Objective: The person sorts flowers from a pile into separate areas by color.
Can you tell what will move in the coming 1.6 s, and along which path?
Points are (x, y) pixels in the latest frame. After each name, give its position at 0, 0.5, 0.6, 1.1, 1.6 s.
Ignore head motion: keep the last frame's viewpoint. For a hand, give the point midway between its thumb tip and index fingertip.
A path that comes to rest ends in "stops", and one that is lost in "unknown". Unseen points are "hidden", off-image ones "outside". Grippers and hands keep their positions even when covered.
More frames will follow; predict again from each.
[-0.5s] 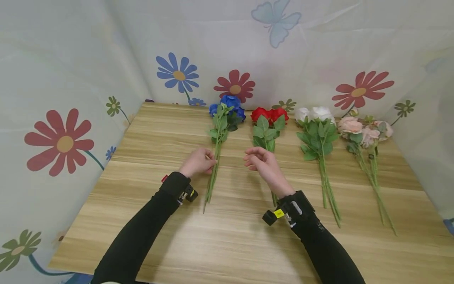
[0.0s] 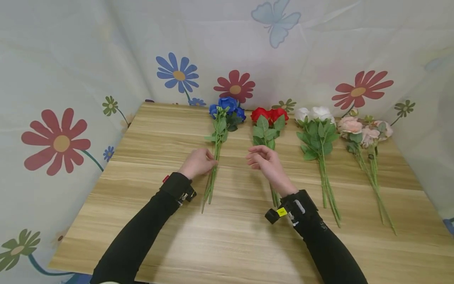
right hand: (254, 151) (273, 153) (274, 155) (272, 166) unknown

